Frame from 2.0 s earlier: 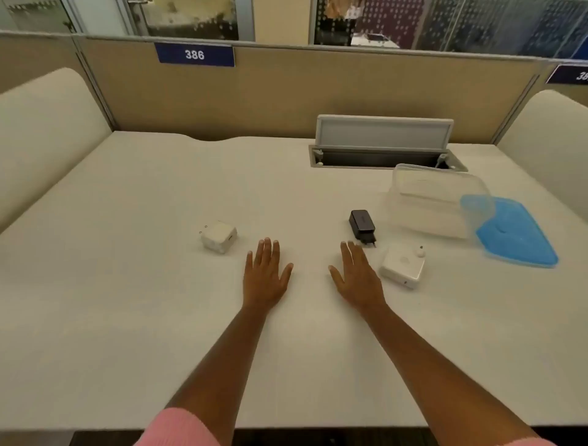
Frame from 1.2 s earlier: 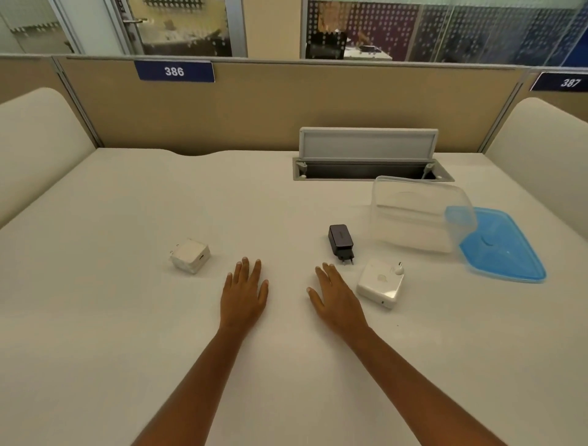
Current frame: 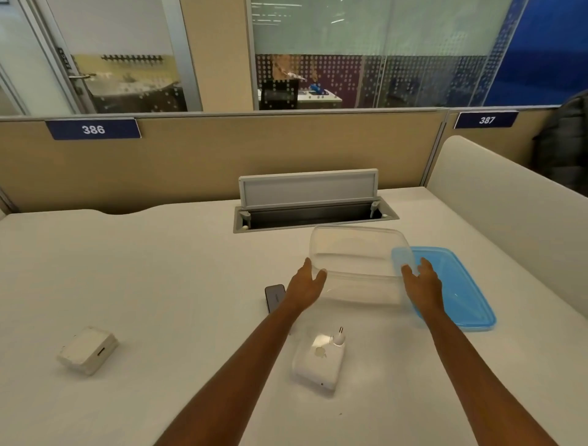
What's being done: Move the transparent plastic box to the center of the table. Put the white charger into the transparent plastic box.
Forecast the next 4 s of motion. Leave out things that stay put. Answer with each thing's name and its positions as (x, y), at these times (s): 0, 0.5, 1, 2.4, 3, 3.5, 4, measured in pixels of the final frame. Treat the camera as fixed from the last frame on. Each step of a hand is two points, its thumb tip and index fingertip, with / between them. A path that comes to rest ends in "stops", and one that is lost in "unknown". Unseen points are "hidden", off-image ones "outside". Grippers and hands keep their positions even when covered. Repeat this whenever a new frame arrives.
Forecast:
transparent plastic box: (361, 264) (359, 258) (291, 256) (190, 333) (187, 326) stops
large white charger: (320, 360) (320, 360) (320, 360) (320, 360) (317, 353) stops
left hand: (325, 271)/(308, 260) (310, 260)/(302, 252) (225, 273)/(224, 265) (109, 337)/(119, 338) (233, 396)/(245, 360) (265, 390)/(280, 389) (280, 401)/(291, 375)
right hand: (406, 267)/(419, 261) (414, 266)/(410, 270) (349, 264)/(355, 251) (250, 323)/(248, 322) (294, 346)/(318, 319) (290, 355)/(323, 324) (293, 355)/(323, 330)

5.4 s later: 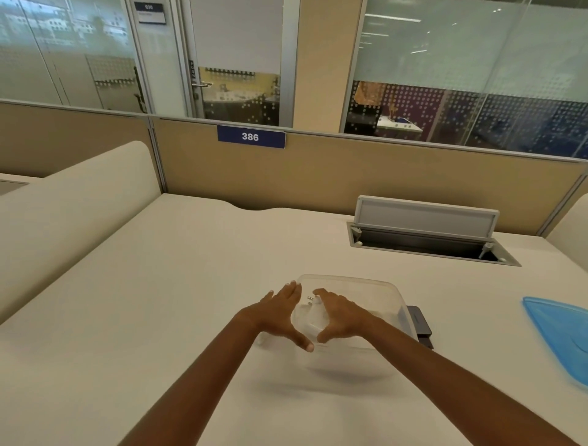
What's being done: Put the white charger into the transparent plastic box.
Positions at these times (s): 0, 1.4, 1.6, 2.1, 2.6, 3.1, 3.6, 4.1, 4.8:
small white charger: (263, 337) hidden hidden (261, 323) (253, 320) (298, 272) (361, 299) (359, 300) (346, 313)
left hand: (314, 347)/(301, 281) (315, 345)/(300, 281) (312, 345)/(300, 282) (258, 347)/(260, 303) (259, 336)/(249, 304) (313, 283)/(290, 257) (370, 319)/(366, 267) (355, 305)/(351, 259) (312, 292)/(299, 269)
right hand: (315, 341)/(314, 293) (320, 338)/(334, 313) (317, 323)/(332, 309) (342, 329)/(347, 352) (344, 331)/(345, 350) (345, 318)/(347, 297) (349, 315)/(359, 263) (351, 319)/(367, 288) (334, 316)/(360, 315)

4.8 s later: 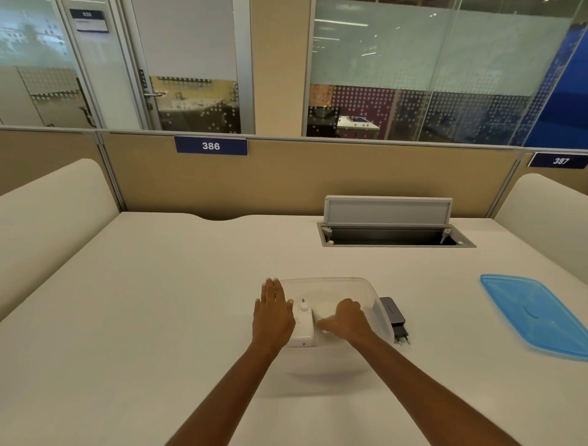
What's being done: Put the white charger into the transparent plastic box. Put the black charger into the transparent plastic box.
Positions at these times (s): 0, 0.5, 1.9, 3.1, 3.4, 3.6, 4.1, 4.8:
black charger: (394, 316) (394, 316) (389, 310) (345, 310) (346, 315) (347, 315) (349, 317) (351, 318)
left hand: (288, 297)/(273, 276) (290, 298)/(274, 277) (303, 303)/(283, 281) (301, 307)/(291, 285) (301, 306)/(290, 285) (301, 307)/(290, 285) (299, 317)/(295, 301) (456, 360)/(443, 332)
right hand: (312, 318)/(338, 313) (324, 329)/(339, 314) (383, 317)/(401, 318) (351, 317)/(349, 313) (350, 326)/(351, 315) (350, 325)/(352, 315) (356, 307)/(355, 305) (464, 345)/(469, 328)

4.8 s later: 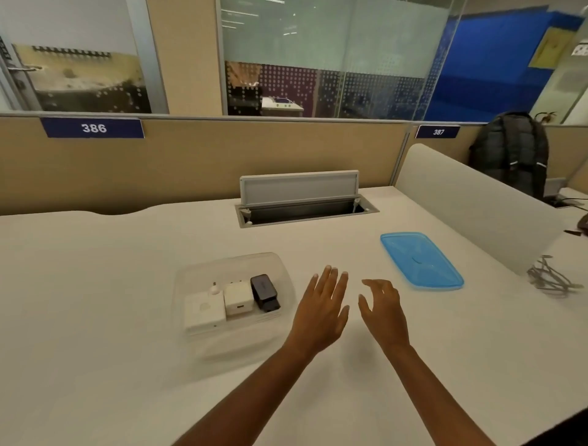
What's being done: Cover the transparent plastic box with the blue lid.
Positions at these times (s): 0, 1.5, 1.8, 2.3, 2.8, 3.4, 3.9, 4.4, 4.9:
blue plastic lid: (421, 259) (410, 233) (385, 218) (287, 224) (237, 272) (238, 285) stops
left hand: (350, 309)/(341, 287) (379, 266)/(366, 247) (321, 241)/(306, 224) (222, 251)/(225, 246) (172, 291)/(171, 287) (177, 305)/(173, 305) (179, 309)/(173, 306) (179, 300)/(175, 298) (181, 297)/(180, 300)
right hand: (360, 295)/(364, 280) (431, 233)/(432, 225) (428, 198)/(425, 187) (327, 203)/(333, 175) (273, 252)/(278, 255) (274, 263)/(285, 252) (290, 285)/(292, 282) (288, 276)/(287, 271) (289, 280)/(289, 275)

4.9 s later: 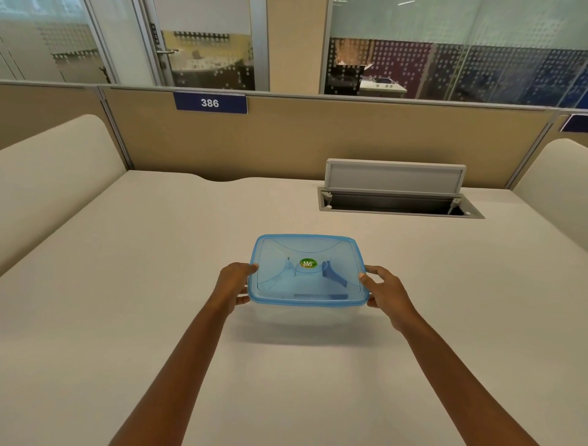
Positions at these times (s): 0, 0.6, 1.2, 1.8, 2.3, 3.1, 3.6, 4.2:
left hand: (256, 264)/(256, 267) (262, 244)/(257, 249) (262, 242)/(260, 248) (264, 243)/(259, 249) (252, 247)/(250, 260) (249, 265)/(243, 282) (257, 275)/(242, 266) (295, 346)/(261, 320)
right hand: (360, 273)/(360, 267) (359, 271)/(359, 266) (344, 232)/(345, 251) (341, 239)/(346, 249) (356, 264)/(352, 276) (357, 287)/(359, 292) (356, 290)/(365, 276) (319, 357)/(344, 326)

